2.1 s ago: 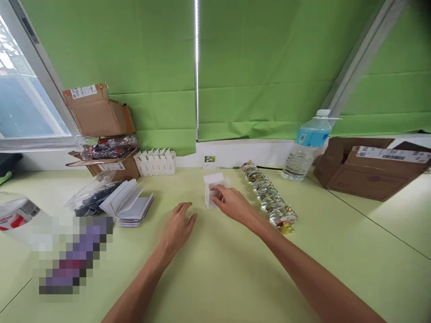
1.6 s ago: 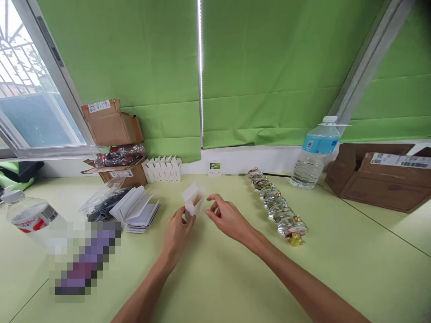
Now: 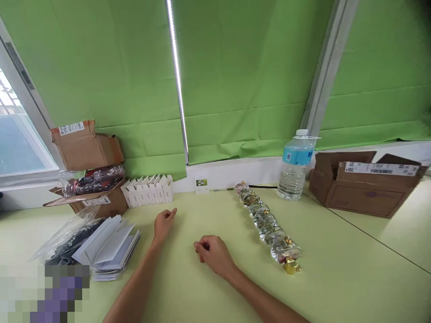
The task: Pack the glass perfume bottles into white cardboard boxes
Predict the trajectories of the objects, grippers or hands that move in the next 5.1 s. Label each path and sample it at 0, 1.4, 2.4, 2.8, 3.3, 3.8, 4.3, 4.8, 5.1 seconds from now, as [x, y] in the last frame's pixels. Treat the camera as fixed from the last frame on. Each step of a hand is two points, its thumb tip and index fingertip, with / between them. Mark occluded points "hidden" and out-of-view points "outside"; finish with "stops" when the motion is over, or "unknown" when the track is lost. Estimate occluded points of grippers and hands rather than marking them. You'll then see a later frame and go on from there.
white perfume box with green picture: [201, 185] [201, 192] [203, 228] [204, 230] [208, 233] [202, 233] [203, 239] stops
left hand: [178, 208]/[173, 221] [183, 238]/[183, 248] [216, 237]/[195, 220] [218, 237]/[196, 221] [221, 241]/[198, 222] [206, 241]/[191, 215] [203, 242]/[199, 231] [200, 237]/[200, 225] [202, 239]/[199, 221]
right hand: [197, 243]/[199, 256] [205, 196]/[203, 190] [208, 239]/[200, 224] [210, 235]/[206, 226] [211, 238]/[215, 228] [214, 258]/[217, 263] [209, 234]/[209, 244] [210, 233]/[208, 235] [210, 227]/[205, 229]

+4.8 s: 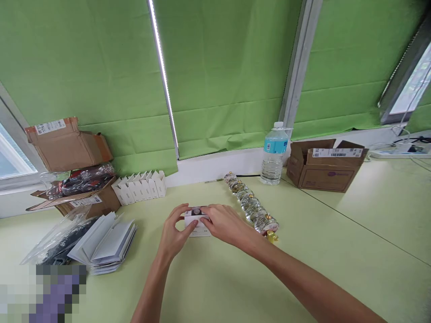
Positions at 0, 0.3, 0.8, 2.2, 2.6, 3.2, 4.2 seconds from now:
left hand: [194, 221]/[194, 211] [196, 223]/[192, 208] [189, 211]/[190, 208] [198, 234]/[198, 218] [195, 227]/[194, 216] [194, 231]/[200, 217] [193, 231]/[201, 219]
right hand: [202, 216]/[201, 219] [202, 212]/[198, 214] [207, 208]/[208, 210] [206, 212]/[204, 215] [207, 211]/[205, 218] [209, 219]/[209, 223] [210, 221]/[208, 223]

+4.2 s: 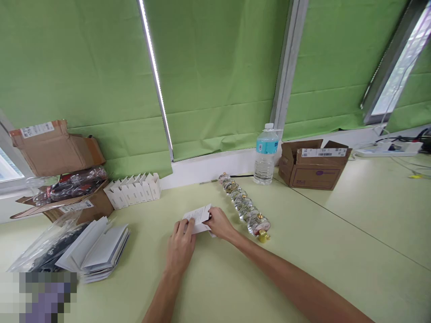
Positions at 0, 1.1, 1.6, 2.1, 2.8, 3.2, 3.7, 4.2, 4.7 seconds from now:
white perfume box with green picture: [198, 221] [198, 219] [196, 216] [183, 212] stops
round glass perfume bottle: hidden hidden [210, 207] [213, 237] [208, 248] [208, 244] [199, 239] stops
silver perfume cap: hidden hidden [220, 195] [211, 221] [204, 232] [214, 218] [211, 226] [210, 235] [213, 230]
left hand: [187, 233]/[195, 221] [189, 233]/[194, 219] [187, 228]/[186, 218] [182, 223]/[179, 212] [186, 222]/[179, 234] [210, 247]/[199, 224] [200, 247]/[203, 232] [198, 246]/[201, 238] [199, 247]/[199, 240]
right hand: [204, 223]/[202, 224] [204, 218]/[207, 222] [221, 203]/[228, 208] [219, 229]/[219, 228] [212, 237]/[208, 236] [217, 225]/[211, 218] [220, 229]/[209, 228] [219, 237]/[209, 238] [216, 245]/[208, 230]

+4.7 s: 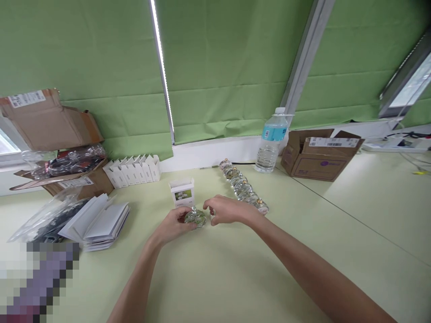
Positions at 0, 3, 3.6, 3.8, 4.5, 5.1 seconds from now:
right hand: [214, 225]/[207, 211] [193, 210]/[197, 217] stops

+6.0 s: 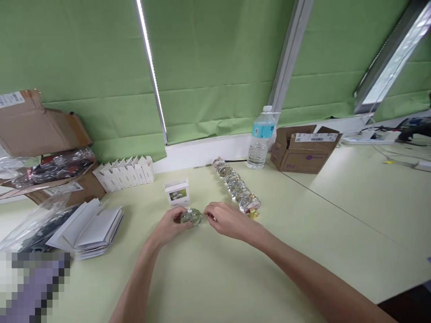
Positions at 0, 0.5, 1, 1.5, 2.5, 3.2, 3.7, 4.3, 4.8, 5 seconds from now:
round glass perfume bottle: [191, 217] [191, 217] [190, 218] [190, 215] [203, 170] stops
silver perfume cap: [207, 212] [207, 212] [207, 212] [207, 212] [207, 212] [205, 204] [202, 177] stops
small silver spray pump: [205, 215] [206, 224] hidden hidden [207, 223] [207, 223] [207, 223] [207, 223] [206, 220] [206, 189]
left hand: [193, 224]/[191, 220] [193, 224]/[192, 220] [193, 227]/[195, 218] [189, 228]/[191, 211] [181, 210]/[181, 209] stops
right hand: [213, 216]/[213, 223] [210, 224]/[210, 229] [206, 217]/[204, 218] [194, 218]/[190, 214] [206, 170]/[206, 167] [210, 207]/[208, 206] [206, 178]/[204, 170] [198, 187]/[201, 188] [208, 221]/[207, 223] [209, 192]/[208, 193]

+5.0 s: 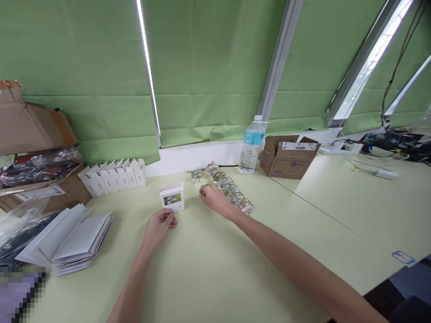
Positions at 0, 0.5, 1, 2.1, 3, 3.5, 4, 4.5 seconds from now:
white perfume box with green picture: [172, 197] [172, 197] [173, 198] [181, 207] [170, 202] [170, 210] [166, 218] [166, 218]
white folded cardboard insert: hidden hidden hidden [179, 188] [189, 177] [188, 186] [183, 192] [160, 195]
left hand: [177, 214]/[176, 215] [177, 213]/[176, 215] [174, 209]/[172, 215] [178, 210]/[176, 200] [170, 207]/[167, 203] [164, 203]/[155, 195] [182, 209]/[173, 189] [148, 199]/[143, 195]
right hand: [204, 196]/[203, 197] [204, 182]/[203, 178] [186, 177]/[184, 178] [184, 188]/[180, 193] [197, 164]/[197, 165] [195, 168]/[199, 175] [186, 170]/[194, 181] [186, 195]/[185, 197]

